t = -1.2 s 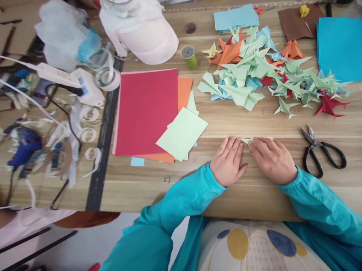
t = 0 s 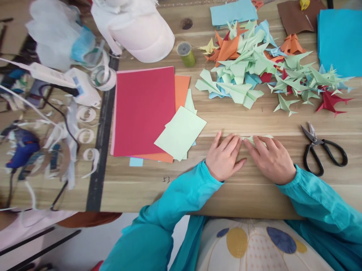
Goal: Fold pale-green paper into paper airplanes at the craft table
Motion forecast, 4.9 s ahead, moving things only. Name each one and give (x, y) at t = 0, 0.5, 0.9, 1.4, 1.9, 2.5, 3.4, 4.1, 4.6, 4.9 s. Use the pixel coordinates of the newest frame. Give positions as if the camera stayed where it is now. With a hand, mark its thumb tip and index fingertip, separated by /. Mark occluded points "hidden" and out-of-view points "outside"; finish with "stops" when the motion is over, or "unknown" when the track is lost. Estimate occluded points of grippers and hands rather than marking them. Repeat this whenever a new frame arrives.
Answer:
pale-green folded paper airplane: (249, 139) (249, 139) (249, 139) (249, 139) (249, 139) (250, 139) (253, 139) (256, 142) (257, 142) (259, 140)
left hand: (245, 160)/(244, 140) (244, 158)/(245, 141) (242, 157)/(239, 138) (242, 157)/(241, 138) (240, 153)/(241, 138) (241, 152)/(241, 139) (251, 143)/(250, 142) (256, 150)/(251, 147) (255, 145)/(252, 145) (256, 144)/(251, 144)
right hand: (254, 152)/(244, 141) (254, 152)/(244, 140) (253, 151)/(245, 140) (254, 151)/(245, 140) (254, 151)/(245, 140) (253, 150)/(245, 140) (257, 144)/(253, 143) (259, 148)/(257, 148) (265, 144)/(263, 145) (265, 143)/(265, 145)

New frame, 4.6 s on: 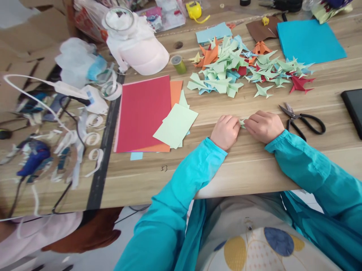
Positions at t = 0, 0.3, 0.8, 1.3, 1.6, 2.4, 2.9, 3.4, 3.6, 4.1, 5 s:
left hand: (241, 125)/(240, 128) (241, 123)/(239, 127) (244, 128)/(240, 129) (242, 127)/(240, 126) (242, 129)/(240, 117) (246, 129)/(240, 123) (246, 130)/(240, 124) (244, 126)/(240, 120) (245, 129)/(241, 122) (246, 126)/(243, 131) (246, 126)/(244, 129)
right hand: (249, 123)/(249, 127) (250, 122)/(251, 127) (253, 128)/(250, 125) (242, 131)/(243, 117) (244, 128)/(245, 124) (245, 128)/(245, 114) (242, 133)/(243, 115) (245, 125)/(245, 119) (243, 130)/(245, 126) (248, 121)/(246, 129) (247, 123)/(245, 125)

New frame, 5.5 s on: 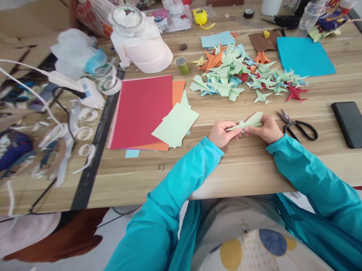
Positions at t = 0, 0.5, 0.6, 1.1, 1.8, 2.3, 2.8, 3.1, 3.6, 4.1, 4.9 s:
pale-green folded paper airplane: (247, 123) (248, 124) (248, 123) (249, 122) (248, 124) (247, 120) (244, 117) (236, 120) (237, 125) (236, 125) (235, 127)
left hand: (246, 130)/(242, 134) (246, 129)/(243, 134) (246, 128)/(243, 132) (241, 124)/(242, 129) (246, 130)/(245, 128) (240, 123)/(239, 124) (245, 129)/(239, 117) (245, 128)/(239, 115) (241, 125)/(239, 124) (244, 127)/(241, 126) (244, 128)/(244, 123)
right hand: (244, 132)/(245, 127) (246, 130)/(247, 131) (246, 129)/(247, 130) (245, 128)/(247, 129) (246, 131)/(247, 130) (250, 121)/(248, 124) (248, 121)/(246, 124) (239, 136)/(235, 124) (246, 124)/(247, 120) (245, 128)/(245, 127) (244, 128)/(247, 126)

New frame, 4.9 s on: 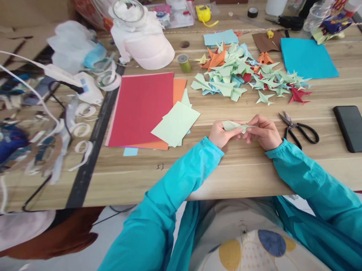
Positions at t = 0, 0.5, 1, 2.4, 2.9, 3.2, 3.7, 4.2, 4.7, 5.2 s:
pale-green folded paper airplane: (236, 128) (237, 130) (239, 141) (242, 136) (241, 137) (242, 136) (244, 139) (245, 141) (244, 138) (244, 136)
left hand: (246, 129)/(246, 125) (246, 130)/(247, 125) (242, 126)/(247, 134) (249, 140)/(247, 139) (250, 142)/(247, 137) (250, 141)/(248, 137) (250, 143)/(247, 142) (250, 144)/(245, 147) (249, 141)/(248, 139) (243, 137)/(244, 137)
right hand: (246, 129)/(249, 127) (248, 129)/(251, 127) (253, 137)/(253, 137) (249, 137)/(245, 136) (250, 135)/(246, 135) (250, 136)/(246, 135) (247, 141)/(246, 141) (247, 143)/(246, 144) (248, 139)/(247, 140) (246, 139)/(242, 135)

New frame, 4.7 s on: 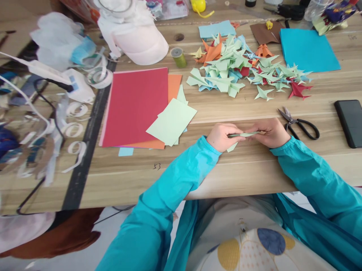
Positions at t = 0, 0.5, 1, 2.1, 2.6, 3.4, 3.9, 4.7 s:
left hand: (248, 139)/(247, 137) (242, 135)/(243, 135) (241, 136)/(241, 135) (245, 138)/(239, 134) (244, 137)/(238, 134) (243, 136)/(238, 134) (245, 139)/(242, 134) (241, 135)/(239, 136)
right hand: (247, 137)/(246, 138) (245, 136)/(241, 133) (246, 135)/(241, 134) (245, 136)/(241, 135) (245, 137)/(243, 135) stops

